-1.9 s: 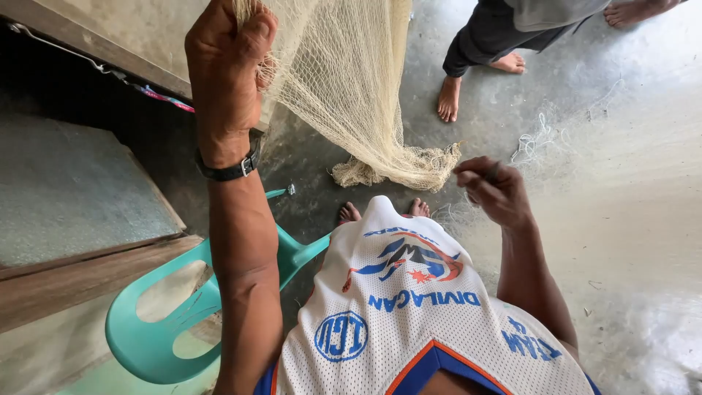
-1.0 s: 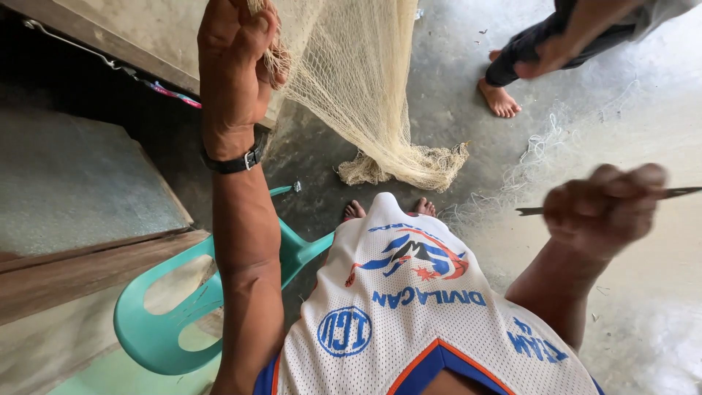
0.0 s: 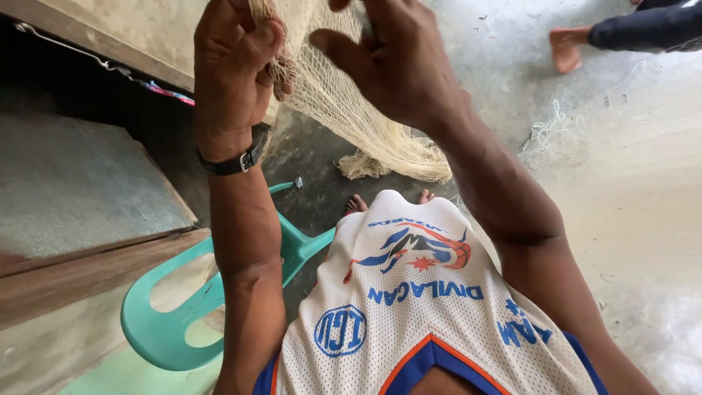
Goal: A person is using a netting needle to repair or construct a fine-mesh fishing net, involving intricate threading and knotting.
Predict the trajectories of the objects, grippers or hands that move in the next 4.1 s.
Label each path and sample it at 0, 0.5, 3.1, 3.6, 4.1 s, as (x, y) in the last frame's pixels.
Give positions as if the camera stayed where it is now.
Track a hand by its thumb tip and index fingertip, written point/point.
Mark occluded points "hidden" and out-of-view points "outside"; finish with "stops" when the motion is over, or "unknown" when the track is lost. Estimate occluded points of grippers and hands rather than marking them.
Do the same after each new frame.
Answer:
cream fine-mesh fishing net: (346, 110) (350, 96) hidden (344, 80) (342, 88)
dark pointed netting needle: (370, 33) (407, 28) (424, 100) (419, 148) (446, 120)
right hand: (314, 38)/(338, 18) (357, 32)/(360, 59) (388, 99)/(386, 106) (391, 151)/(380, 147) (416, 120)/(408, 118)

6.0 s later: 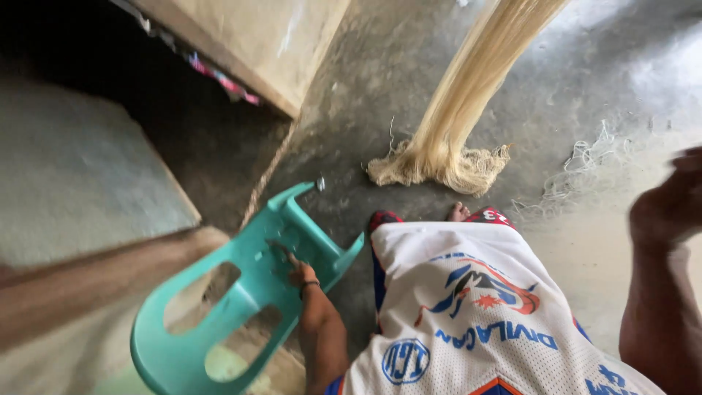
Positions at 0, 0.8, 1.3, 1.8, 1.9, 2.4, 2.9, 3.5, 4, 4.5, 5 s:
cream fine-mesh fishing net: (466, 93) (466, 93) (466, 93) (466, 93) (466, 93) (477, 59) (462, 56) (489, 3) (483, 50) (490, 91) (496, 94)
dark pointed netting needle: hidden hidden (483, 180) (471, 226) (475, 224) (643, 186) (653, 244) hidden hidden hidden hidden
curved knife with wooden handle: (285, 253) (280, 267) (318, 167) outside outside outside outside outside hidden hidden hidden
left hand: (298, 260)/(279, 245) (310, 259)/(306, 261) (356, 188)/(355, 198) outside outside outside/(690, 118) outside/(616, 192) (597, 167)/(613, 148) (572, 192)/(594, 172) (581, 209)/(609, 190) (582, 226)/(606, 209)
right hand: (697, 166)/(673, 169) (481, 200)/(481, 196) (489, 177)/(485, 170) (480, 232)/(474, 220) (482, 225)/(479, 217) (669, 199)/(669, 174) outside outside outside outside outside

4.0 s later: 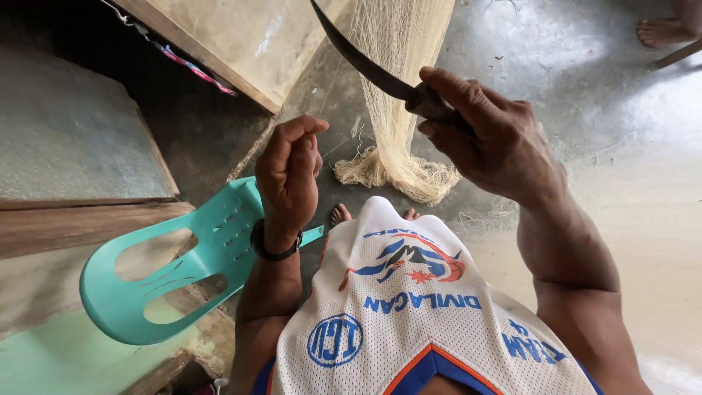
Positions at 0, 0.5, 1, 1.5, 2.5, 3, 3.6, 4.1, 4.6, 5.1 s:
cream fine-mesh fishing net: (395, 60) (394, 93) (392, 96) (684, 78) (684, 78) (684, 78) (684, 78) (684, 78) (451, 54) (469, 32)
dark pointed netting needle: hidden hidden hidden (317, 219) hidden hidden hidden hidden (553, 231) (577, 148)
curved knife with wooden handle: (404, 92) (387, 91) (383, 101) (374, 117) (314, 169) (307, 176) (297, 244) stops
left hand: (303, 138)/(321, 128) (300, 146)/(318, 138) (288, 151)/(310, 146) (274, 169)/(295, 165) unknown
right hand: (425, 126)/(431, 73) (425, 115)/(425, 63) (419, 126)/(418, 76) (411, 144)/(405, 101) (387, 133)/(389, 123) (306, 195)/(308, 184) (375, 260)/(370, 259) (496, 213)/(496, 196) (551, 243)/(553, 220) (566, 152)/(562, 147)

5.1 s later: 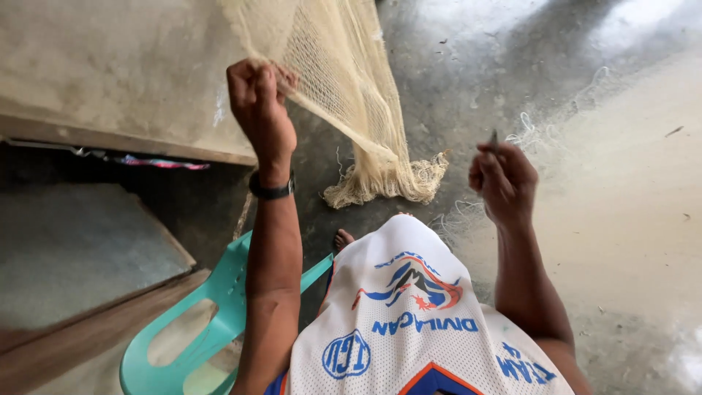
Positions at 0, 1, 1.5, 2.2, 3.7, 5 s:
cream fine-mesh fishing net: (346, 88) (210, 170) (232, 137) (262, 155) (292, 166) (305, 176)
dark pointed netting needle: (494, 148) (241, 92) (283, 186) (216, 270) (371, 165) (412, 198)
left hand: (265, 69)/(268, 70) (136, 227)/(136, 220) (101, 177)/(97, 177) (88, 187)/(80, 177) (194, 193)/(191, 196) (259, 207)/(251, 211)
right hand: (485, 155)/(481, 150) (214, 106)/(224, 111) (249, 181)/(251, 178) (204, 256)/(199, 249) (338, 158)/(344, 162) (371, 204)/(378, 195)

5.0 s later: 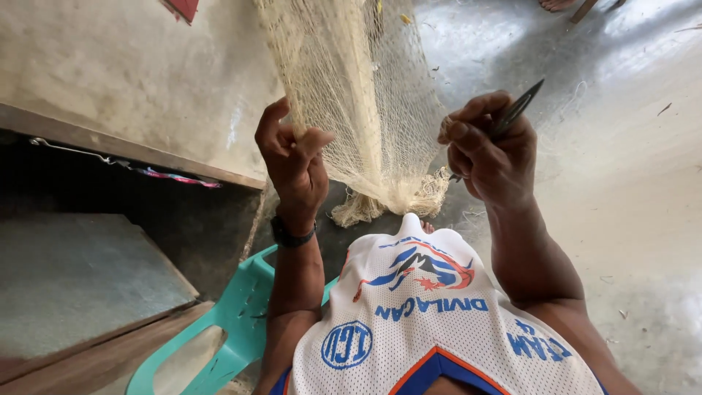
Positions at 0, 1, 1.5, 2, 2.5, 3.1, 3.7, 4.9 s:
cream fine-mesh fishing net: (362, 104) (384, 74) (351, 72) (328, 71) (324, 73) (329, 74) (355, 55) (339, 49)
dark pointed netting needle: (507, 118) (556, 22) (449, 89) (392, 117) (327, 145) (331, 140) (354, 128) (363, 121)
left hand: (320, 129)/(312, 133) (321, 108)/(326, 103) (306, 144)/(300, 140) (283, 165)/(280, 161) (271, 173)/(278, 174) (274, 166)/(283, 167) (329, 119)/(315, 105) (323, 127)/(329, 116)
right hand: (453, 127)/(463, 116) (496, 25)/(505, 26) (442, 108)/(433, 93) (365, 127)/(355, 115) (335, 160)/(320, 135) (332, 158)/(327, 139) (354, 146)/(359, 132) (369, 140)/(368, 130)

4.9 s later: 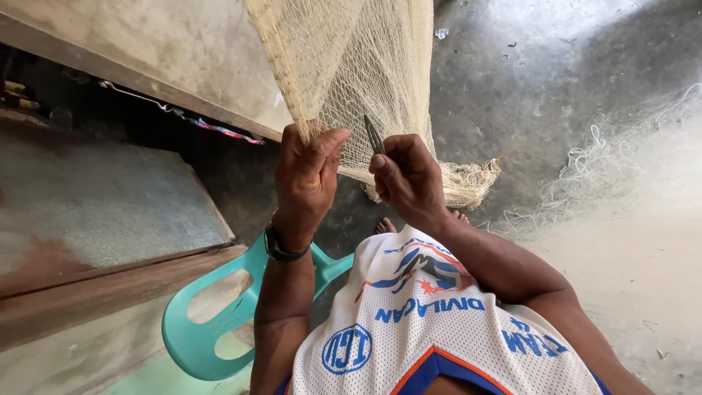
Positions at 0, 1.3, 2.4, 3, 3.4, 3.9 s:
cream fine-mesh fishing net: (362, 77) (333, 95) (330, 97) (334, 105) (335, 100) (336, 107)
dark pointed netting needle: (376, 143) (371, 146) (371, 141) (388, 111) (392, 121) (391, 121)
left hand: (341, 142)/(348, 131) (312, 168)/(316, 157) (315, 152)/(307, 144) (306, 148)/(322, 123) (320, 140)/(323, 124) (307, 149)/(313, 134)
right hand: (380, 160)/(380, 152) (339, 161)/(339, 163) (339, 150)/(335, 143) (358, 126)/(357, 122) (362, 130)/(362, 125) (364, 130)/(362, 126)

